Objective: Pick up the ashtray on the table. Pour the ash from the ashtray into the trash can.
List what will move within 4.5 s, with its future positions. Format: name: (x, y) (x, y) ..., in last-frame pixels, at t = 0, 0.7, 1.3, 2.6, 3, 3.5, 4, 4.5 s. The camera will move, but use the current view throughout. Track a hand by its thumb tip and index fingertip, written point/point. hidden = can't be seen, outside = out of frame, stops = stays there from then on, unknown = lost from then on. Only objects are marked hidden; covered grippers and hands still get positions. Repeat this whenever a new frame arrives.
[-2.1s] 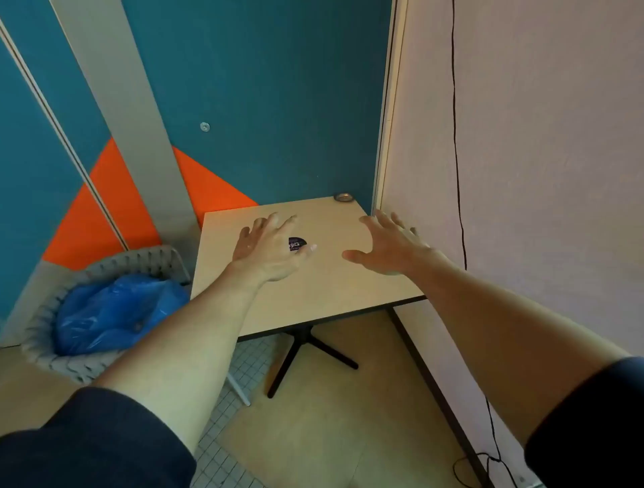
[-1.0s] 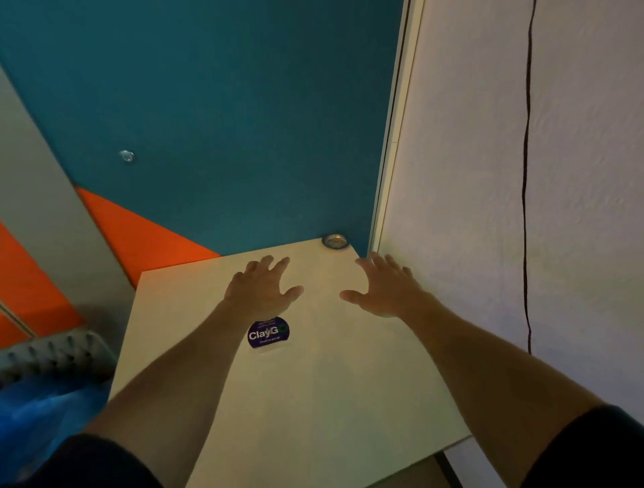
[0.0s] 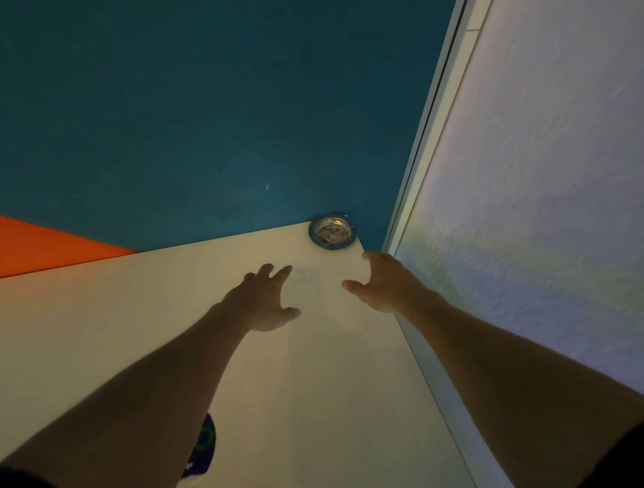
round metal ashtray: (332, 232) (333, 233) (333, 235) (310, 209) (270, 198) (105, 215) outside outside
left hand: (300, 309)/(289, 262) (317, 278)/(307, 239) (316, 279)/(308, 238) (275, 210)/(283, 214) (222, 197)/(230, 204) (10, 224)/(12, 234) outside outside
right hand: (342, 282)/(365, 254) (360, 232)/(361, 237) (354, 229)/(354, 232) (340, 202)/(336, 208) (309, 188)/(307, 198) (161, 197)/(164, 209) outside outside

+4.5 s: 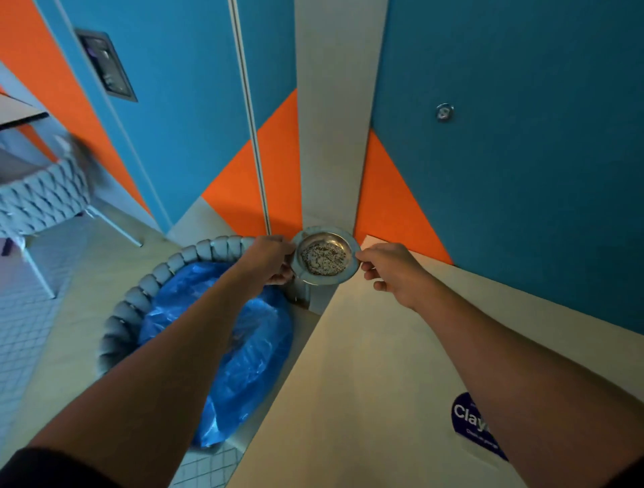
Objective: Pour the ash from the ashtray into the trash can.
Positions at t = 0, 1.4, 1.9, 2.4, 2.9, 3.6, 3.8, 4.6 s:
round metal ashtray: (325, 256) (221, 319) (209, 321) (211, 320) (211, 317) (216, 321) stops
left hand: (291, 246)/(294, 254) (198, 321)/(200, 327) (195, 330)/(193, 335) (203, 329)/(199, 334) (205, 328)/(202, 332) (208, 333)/(207, 334) stops
right hand: (357, 256)/(357, 261) (254, 335)/(264, 337) (260, 356)/(277, 353) (261, 353)/(276, 352) stops

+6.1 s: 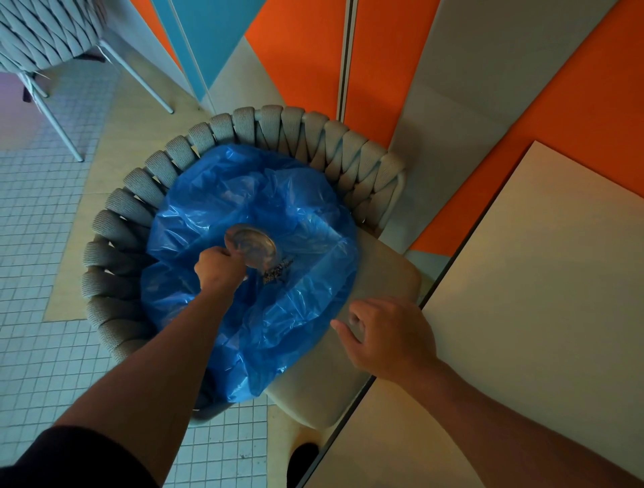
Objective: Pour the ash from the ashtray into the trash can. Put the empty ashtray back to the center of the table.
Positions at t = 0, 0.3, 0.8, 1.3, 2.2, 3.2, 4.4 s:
round metal ashtray: (251, 248) (253, 246) (264, 246) (310, 281) outside outside outside
left hand: (235, 252)/(238, 262) (238, 259)/(240, 263) (239, 258)/(241, 261) (270, 294)/(271, 301) outside outside outside
right hand: (337, 320)/(360, 329) (337, 319)/(361, 329) (333, 316)/(351, 318) (367, 289)/(361, 302) outside outside outside

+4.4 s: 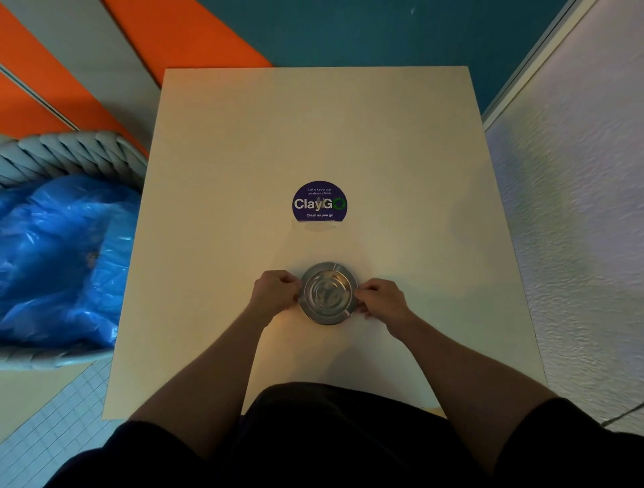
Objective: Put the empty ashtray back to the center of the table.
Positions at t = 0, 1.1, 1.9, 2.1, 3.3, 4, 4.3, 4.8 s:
round metal ashtray: (328, 293) (327, 294) (324, 284) (323, 269) (319, 203) stops
left hand: (296, 287)/(300, 289) (296, 295)/(294, 296) (296, 293)/(295, 292) (295, 278)/(294, 276) (294, 205)/(292, 206) stops
right hand: (358, 294)/(355, 296) (359, 296)/(357, 301) (355, 290)/(353, 292) (352, 273)/(350, 275) (349, 205)/(345, 208) stops

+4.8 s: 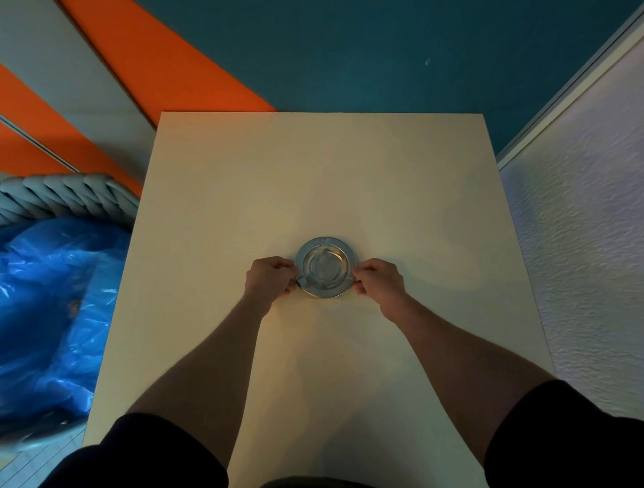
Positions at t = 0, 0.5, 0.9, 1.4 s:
left hand: (297, 272)/(296, 268) (285, 270)/(294, 271) (286, 288)/(287, 255) (287, 286)/(286, 254)
right hand: (356, 271)/(354, 271) (361, 271)/(357, 270) (358, 295)/(364, 260) (358, 293)/(364, 259)

